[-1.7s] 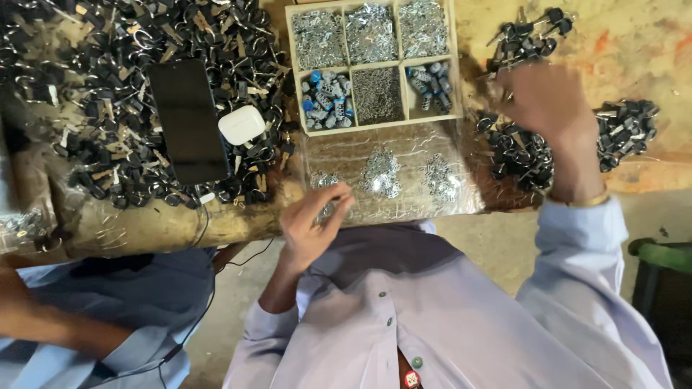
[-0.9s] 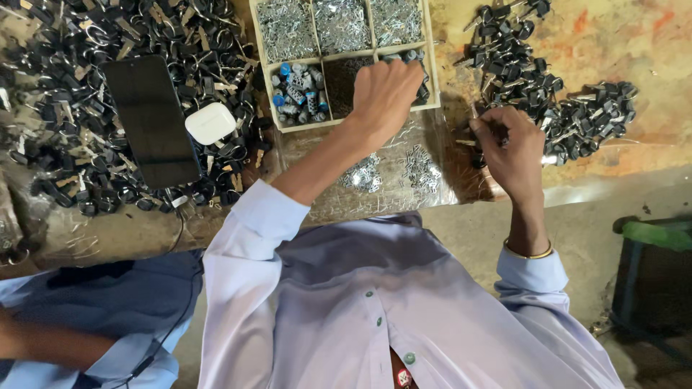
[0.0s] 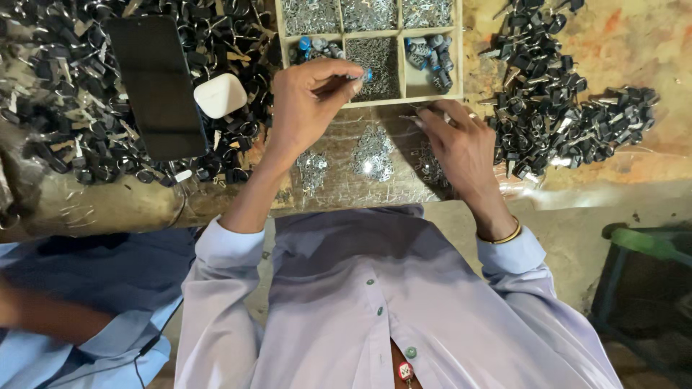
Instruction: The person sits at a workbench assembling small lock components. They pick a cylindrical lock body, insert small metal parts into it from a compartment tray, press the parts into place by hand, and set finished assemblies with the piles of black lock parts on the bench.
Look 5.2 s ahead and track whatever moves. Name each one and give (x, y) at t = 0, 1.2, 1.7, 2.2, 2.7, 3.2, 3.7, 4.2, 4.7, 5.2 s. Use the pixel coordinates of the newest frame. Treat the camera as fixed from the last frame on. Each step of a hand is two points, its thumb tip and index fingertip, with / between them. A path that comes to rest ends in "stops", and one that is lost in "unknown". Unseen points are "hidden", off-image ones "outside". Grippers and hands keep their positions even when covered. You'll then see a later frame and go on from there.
blue-capped lock cylinder: (360, 76) (355, 55) (347, 59) (345, 63) (351, 63) (348, 66) (349, 66) (352, 62) (349, 65) (346, 70)
left hand: (358, 82)/(362, 66) (352, 65)/(352, 43) (350, 68)/(344, 46) (349, 69)/(345, 48) (351, 72)/(345, 52) (349, 74)/(341, 56) stops
right hand: (423, 125)/(423, 114) (365, 44)/(371, 41) (366, 64)/(362, 53) (357, 66)/(351, 51) (361, 49)/(352, 43) (355, 64)/(352, 48) (359, 58)/(352, 51) (365, 56)/(365, 46) (361, 58)/(362, 50) (350, 68)/(346, 57)

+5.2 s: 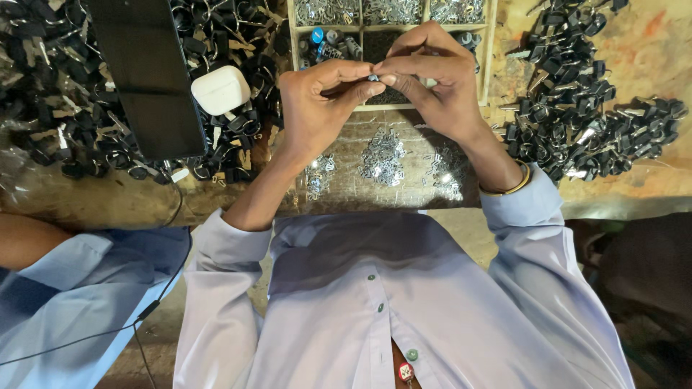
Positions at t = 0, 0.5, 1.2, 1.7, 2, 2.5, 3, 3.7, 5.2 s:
blue-capped lock cylinder: (373, 78) (375, 77) (372, 74) (382, 71) (383, 71) (381, 74) (378, 74) (383, 87) (362, 217)
left hand: (375, 83)/(371, 64) (373, 85)/(372, 67) (371, 82)/(367, 65) (374, 80)/(370, 69) (374, 82)/(370, 71) (374, 83)/(370, 71) (371, 82)/(369, 71) (373, 98)/(367, 86) (358, 225)/(353, 214)
right hand: (378, 77)/(376, 66) (383, 79)/(385, 65) (379, 71)/(376, 62) (400, 61)/(405, 59) (398, 61)/(395, 56) (392, 68)/(390, 60) (392, 72)/(383, 59) (438, 151)/(452, 145) (378, 223)/(380, 219)

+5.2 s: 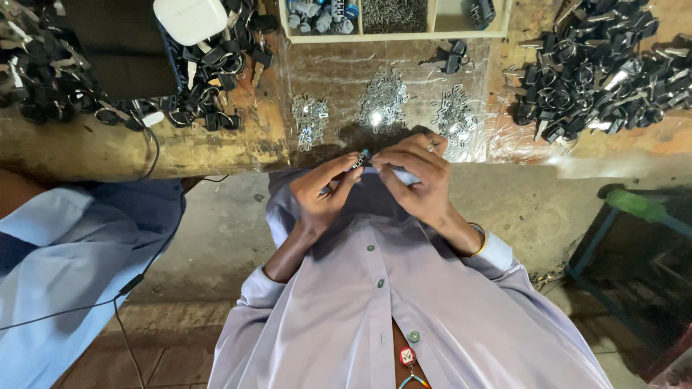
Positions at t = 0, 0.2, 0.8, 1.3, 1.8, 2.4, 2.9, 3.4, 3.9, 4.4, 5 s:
blue-capped lock cylinder: (360, 160) (362, 160) (360, 161) (358, 161) (356, 159) (339, 166) (357, 163) (364, 162) (357, 161) (356, 160) (343, 164)
left hand: (356, 170)/(350, 156) (357, 171)/(352, 158) (356, 172)/(351, 160) (354, 172)/(348, 159) (353, 170)/(347, 155) (332, 178)/(327, 164) (352, 176)/(346, 159) (356, 174)/(353, 161) (353, 173)/(350, 160) (353, 173)/(347, 157) (339, 177)/(334, 164)
right hand: (377, 165)/(380, 159) (372, 162)/(379, 155) (402, 170)/(421, 137) (414, 178)/(414, 169) (376, 166)/(370, 154) (347, 180)/(347, 151) (386, 159)/(386, 156) (371, 171)/(379, 160) (411, 173)/(416, 157) (383, 166)/(384, 162) (361, 172)/(356, 160)

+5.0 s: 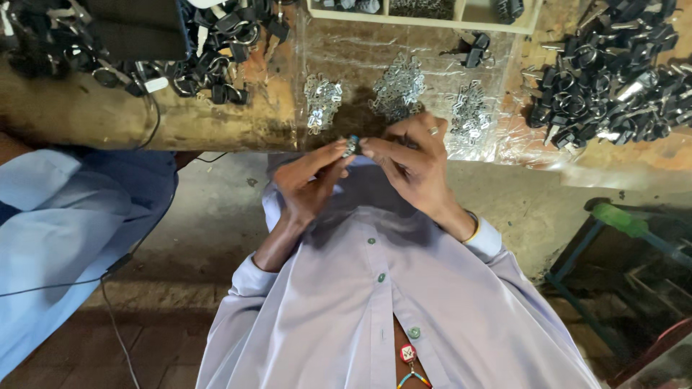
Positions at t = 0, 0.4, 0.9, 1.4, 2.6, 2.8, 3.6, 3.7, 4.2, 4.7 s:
blue-capped lock cylinder: (350, 146) (314, 147) (362, 149) (368, 148) (359, 147) (362, 145) (365, 146) (365, 146) (371, 160) (369, 154)
black-headed keys on a ring: (474, 50) (474, 50) (474, 50) (474, 50) (474, 50) (474, 50) (474, 50) (474, 50) (474, 50) (488, 127)
left hand: (345, 159)/(342, 145) (313, 159)/(303, 148) (355, 161)/(352, 146) (356, 160)/(358, 143) (352, 159)/(349, 144) (355, 158)/(352, 141) (356, 162)/(353, 146) (357, 162)/(354, 146) (367, 172)/(376, 162) (366, 157)/(364, 142)
right hand: (368, 156)/(365, 143) (348, 158)/(360, 130) (408, 141)/(410, 138) (380, 159)/(378, 139) (398, 152)/(398, 147) (383, 155)/(386, 142) (372, 162)/(379, 148) (371, 160)/(379, 148) (373, 178)/(387, 163) (499, 120)/(517, 107)

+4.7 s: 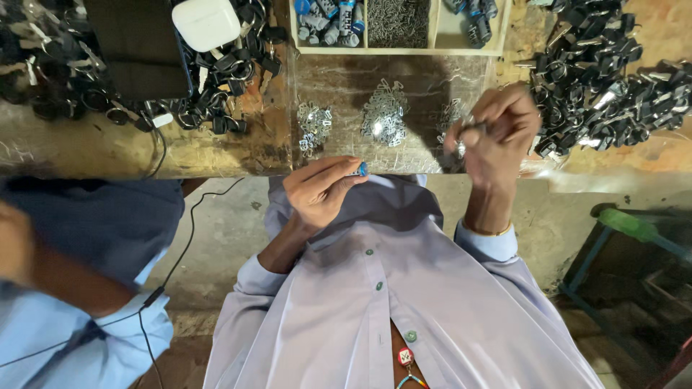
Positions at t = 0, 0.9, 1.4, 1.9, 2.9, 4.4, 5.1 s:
blue-capped lock cylinder: hidden hidden hidden hidden (448, 13) (387, 3) outside
black-headed keys on a ring: hidden hidden hidden (614, 27) (453, 76) hidden hidden
left hand: (359, 171)/(354, 158) (368, 188)/(357, 172) (361, 159)/(355, 142) (409, 46)/(417, 21) (444, 21)/(451, 4) (384, 17)/outside (383, 15)/outside
right hand: (475, 132)/(490, 119) (485, 84)/(452, 69) unknown

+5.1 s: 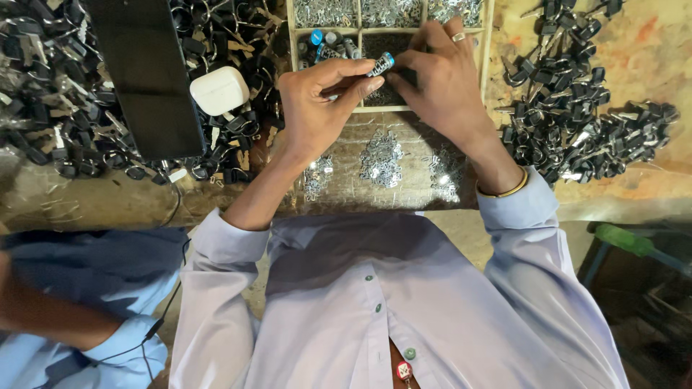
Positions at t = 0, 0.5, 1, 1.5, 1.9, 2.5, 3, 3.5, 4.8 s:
left hand: (375, 81)/(370, 61) (375, 81)/(370, 60) (375, 83)/(371, 60) (374, 84)/(370, 62) (372, 84)/(372, 66) (373, 82)/(373, 62) (373, 84)/(371, 66) (372, 85)/(369, 72) (370, 89)/(371, 78)
right hand: (397, 71)/(401, 60) (398, 65)/(402, 58) (389, 71)/(394, 62) (390, 76)/(389, 65) (394, 72)/(391, 64) (397, 56)/(403, 53) (394, 62)/(402, 58) (393, 70)/(395, 61) (398, 76)/(393, 71)

